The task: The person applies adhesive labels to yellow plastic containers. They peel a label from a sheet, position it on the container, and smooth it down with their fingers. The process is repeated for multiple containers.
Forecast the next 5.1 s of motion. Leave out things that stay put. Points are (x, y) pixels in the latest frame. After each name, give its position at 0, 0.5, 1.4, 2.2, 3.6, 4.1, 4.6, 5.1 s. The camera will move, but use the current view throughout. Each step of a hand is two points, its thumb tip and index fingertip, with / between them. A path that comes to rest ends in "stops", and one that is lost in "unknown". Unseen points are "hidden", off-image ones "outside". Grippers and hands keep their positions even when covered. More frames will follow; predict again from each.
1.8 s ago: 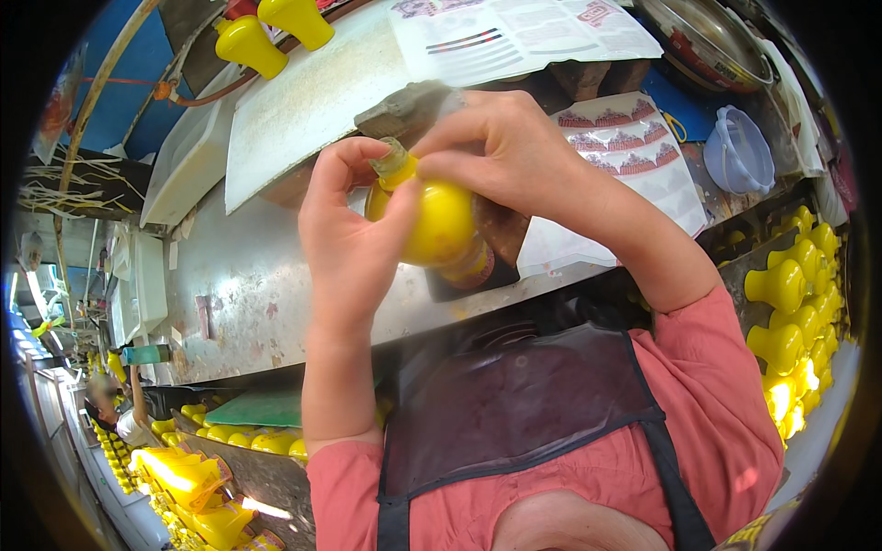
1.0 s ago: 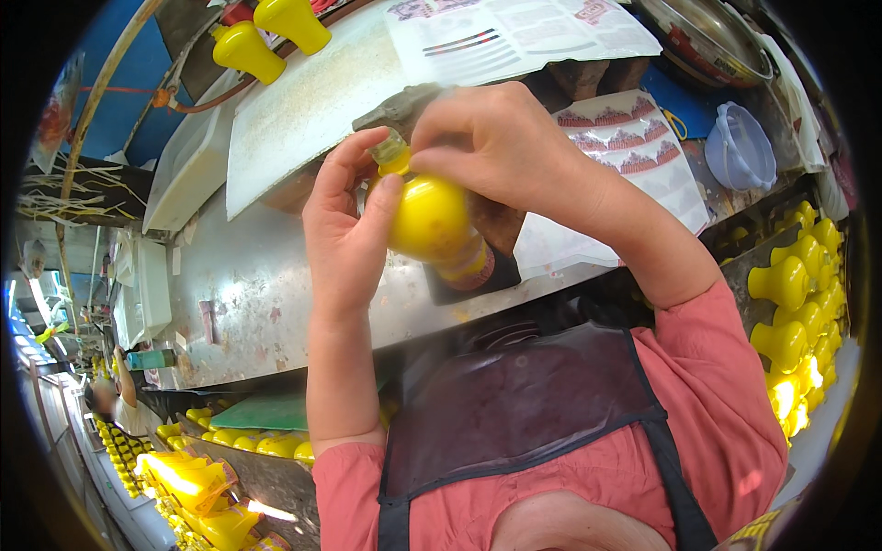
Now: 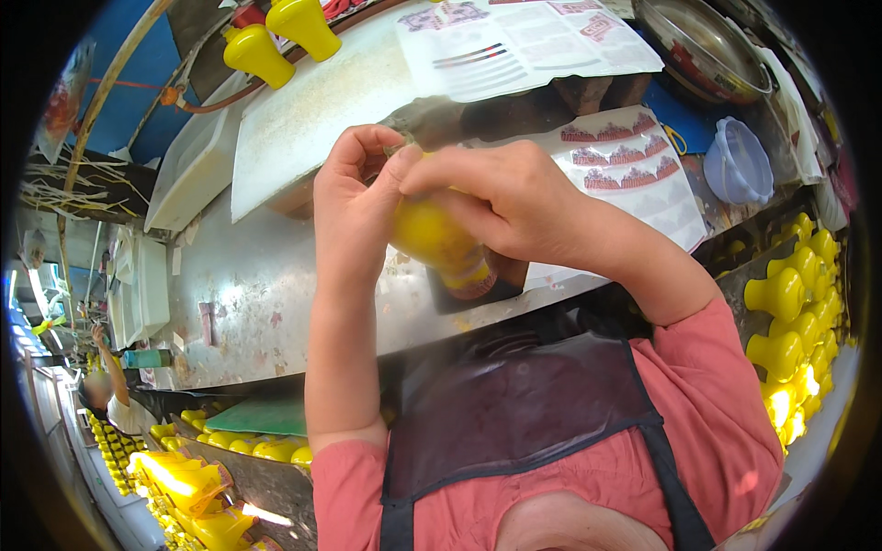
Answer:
yellow bottle with patterned band: (438, 229) (427, 227) (431, 236) (431, 273) (433, 262) (425, 263) (431, 269) (440, 254)
brown flat scraper: (510, 269) (512, 248) (515, 273) (528, 310) (513, 253) (509, 318) (527, 317) (526, 299)
small gray smoothing pad: hidden (421, 168) (432, 192) (438, 219) hidden hidden (439, 231) (459, 244)
left hand: (403, 148)/(404, 144) (384, 160)/(381, 149) (404, 171)/(396, 159) (403, 225)/(386, 207) (403, 233)/(388, 187) (398, 210)/(385, 198) (402, 228)/(387, 217) (415, 219)/(400, 205)
right hand: (447, 196)/(422, 182) (451, 176)/(436, 158) (459, 203)/(437, 189) (470, 243)/(449, 232) (425, 216)/(417, 194) (451, 249)/(422, 241) (465, 249)/(438, 234) (463, 272)/(430, 275)

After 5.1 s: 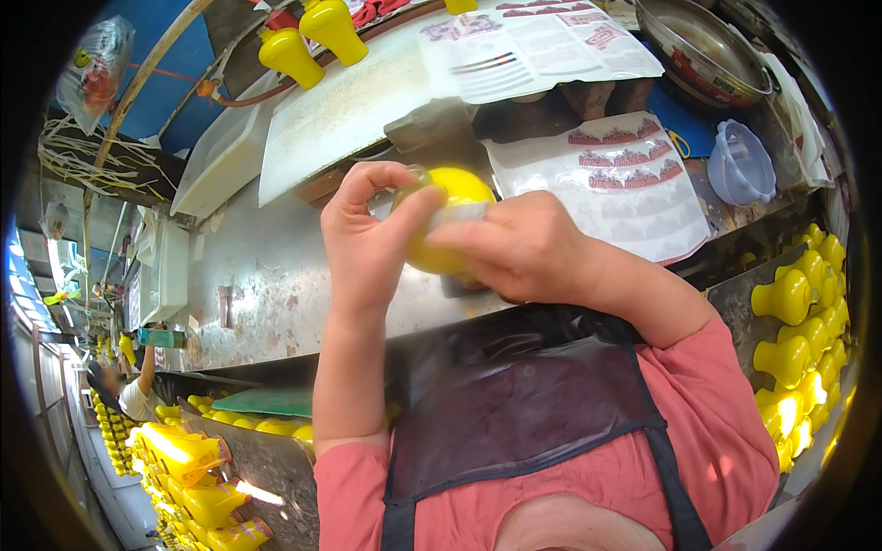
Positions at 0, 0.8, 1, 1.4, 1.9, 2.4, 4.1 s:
yellow bottle with patterned band: (445, 225) (437, 233) (422, 232) (428, 265) (374, 351) outside hidden
plain yellow bottle: (462, 6) (462, 6) (462, 6) (462, 6) (462, 6) (462, 6) outside
brown flat scraper: (522, 268) (521, 246) (506, 274) (533, 222) (501, 309) (369, 231) (494, 4)
small gray smoothing pad: (462, 215) (442, 202) (437, 199) (438, 177) (353, 308) (330, 232) hidden
left hand: (425, 195)/(413, 181) (411, 200)/(397, 188) (394, 194)/(382, 183) (429, 224)/(404, 223) (341, 329)/(331, 335) outside (161, 524)/(163, 528)
right hand: (465, 243)/(435, 239) (454, 192)/(433, 173) (460, 224)/(433, 216) (448, 189)/(418, 175) (413, 316)/(372, 285) (301, 203)/(310, 223) outside

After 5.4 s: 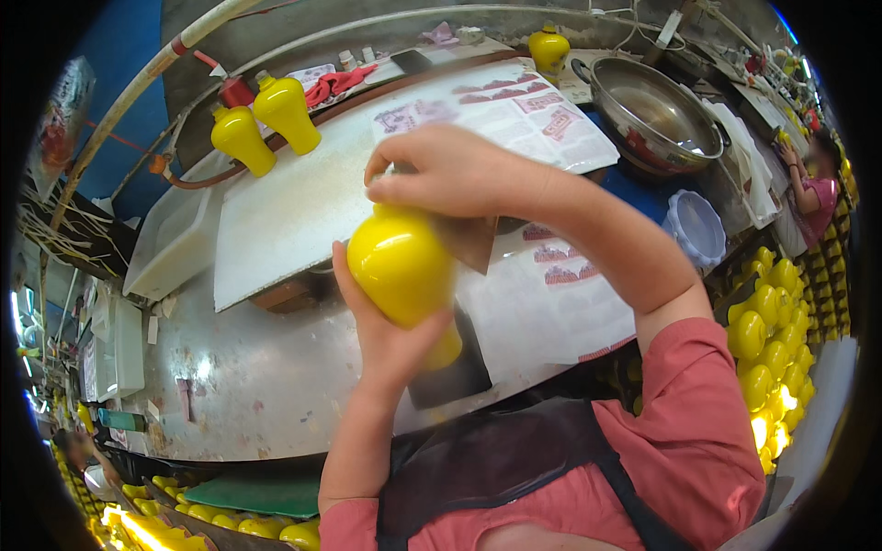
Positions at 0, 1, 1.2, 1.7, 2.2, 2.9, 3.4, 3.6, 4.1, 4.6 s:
plain yellow bottle: (404, 273) (420, 298) (424, 296) (424, 297) (420, 304) (421, 304) (415, 302) stops
brown flat scraper: (473, 242) (492, 384) (559, 359) (600, 329) (608, 324) (606, 333) stops
left hand: (440, 307)/(329, 247) (402, 315)/(360, 283) (401, 316)/(369, 283) (402, 317)/(366, 283) (405, 314)/(361, 283) (403, 314)/(358, 282) (410, 321)/(381, 281) (411, 321)/(381, 282) (410, 324)/(378, 284) (410, 316)/(378, 282)
right hand: (380, 195)/(375, 178) (460, 337)/(457, 303) (543, 307)/(541, 289) (601, 284)/(601, 268) (606, 281)/(608, 264) (603, 291)/(606, 286) (598, 293)/(607, 286) (600, 291)/(608, 283) (601, 289)/(610, 278) (601, 289)/(609, 276)

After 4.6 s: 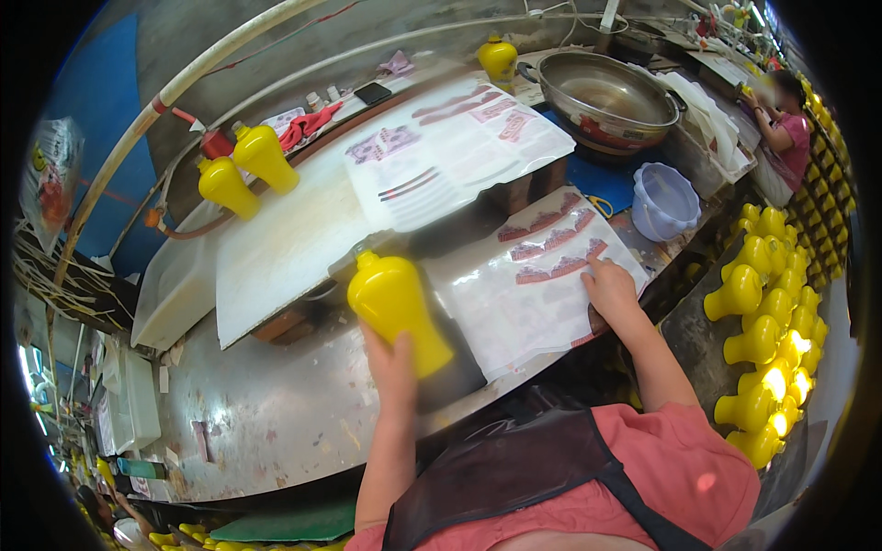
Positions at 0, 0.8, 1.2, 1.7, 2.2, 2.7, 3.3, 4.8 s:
brown flat scraper: (595, 318) (596, 319) (596, 319) (598, 319) (599, 315) (600, 309) (541, 389) (517, 403)
right hand: (586, 276)/(592, 263) (586, 276)/(591, 261) (586, 276)/(593, 266) (588, 274)/(592, 264) (584, 272)/(590, 254) (582, 263)/(590, 243) (507, 354)/(500, 340) (489, 370)/(486, 366)

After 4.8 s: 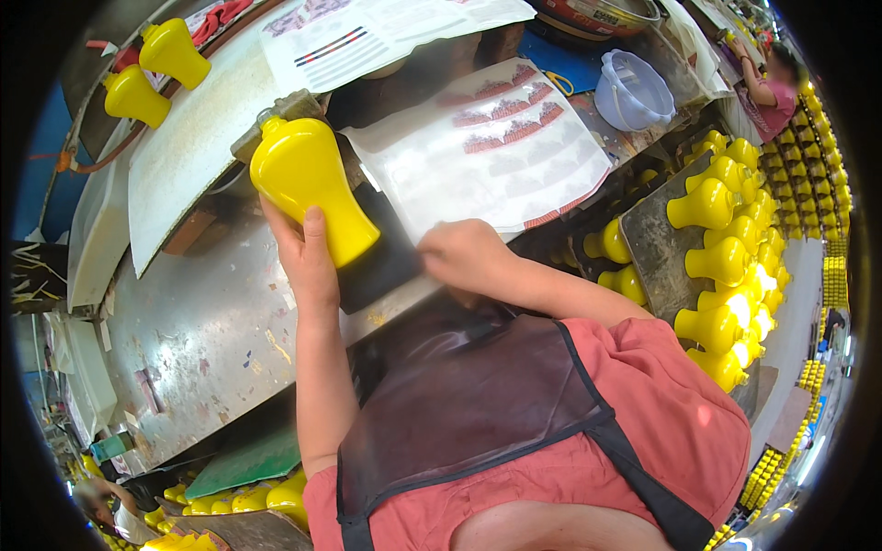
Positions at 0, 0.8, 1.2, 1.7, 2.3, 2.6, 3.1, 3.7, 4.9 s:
brown flat scraper: (464, 295) (522, 248) (523, 230) (549, 241) (490, 302) (486, 287) (479, 263) (654, 132) (419, 329)
mostly used decal sheet with three red strips: (478, 158) (493, 146) (490, 144) (517, 136) (512, 131) (502, 111) (436, 72) (404, 150) hidden
full decal sheet with red and purple patterns: hidden hidden (422, 195) (422, 195) (422, 195) (501, 184) (519, 149) (577, 103) (453, 184)
left hand: (312, 204)/(272, 181) (466, 185)/(394, 144) (443, 197)/(380, 162) (476, 168)/(403, 123) (444, 131)/(452, 126) (433, 90)/(459, 86) (337, 59)/(375, 37) (258, 177)/(271, 132) (351, 155)/(350, 137)
right hand: (429, 255)/(426, 251) (476, 202)/(471, 205) (494, 180)/(493, 181) (514, 180)/(511, 175) (447, 267)/(438, 226) (433, 265)/(429, 241) (460, 212)/(460, 211) (661, 81)/(650, 86) (372, 257)/(371, 250)

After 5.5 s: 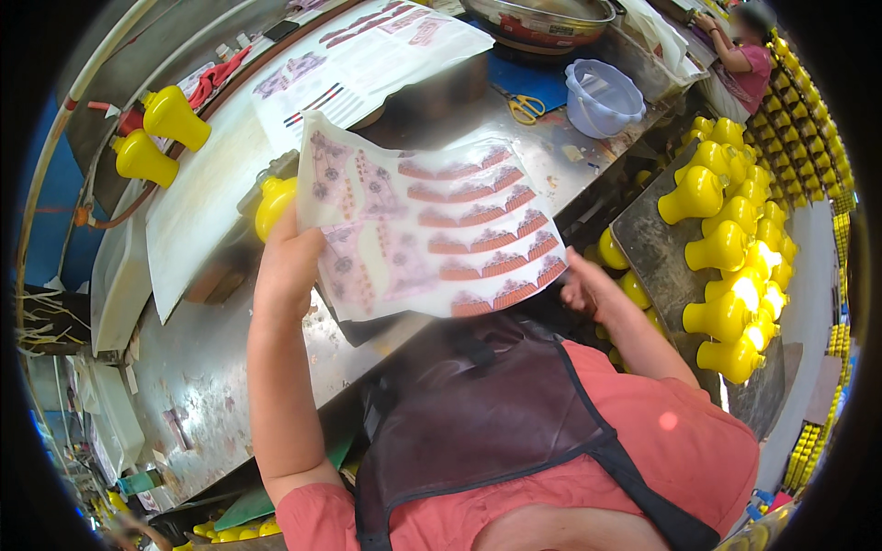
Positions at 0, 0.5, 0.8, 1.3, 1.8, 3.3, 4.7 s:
plain yellow bottle: (277, 209) (277, 209) (277, 209) (277, 209) (277, 209) (266, 232) (288, 216)
brown flat scraper: (526, 290) (588, 249) (602, 207) (608, 217) (602, 217) (390, 259) (409, 54)
full decal sheet with red and purple patterns: (425, 227) (457, 214) (465, 164) (470, 181) (468, 179) (434, 174) (434, 174)
red patterned decal strip: (360, 32) (360, 32) (360, 32) (360, 32) (360, 32) (360, 32) (350, 50)
left hand: (320, 237)/(328, 192) (353, 243)/(353, 193) (402, 219)/(374, 192) (411, 245)/(372, 193) (474, 272)/(480, 234) (327, 250)/(277, 246) (342, 274)/(278, 258)
right hand: (565, 247)/(557, 261) (568, 192)/(557, 182) (577, 158)/(570, 158) (584, 177)/(585, 182) (585, 178)/(585, 183) (336, 218)/(332, 184) (380, 41)/(377, 37)

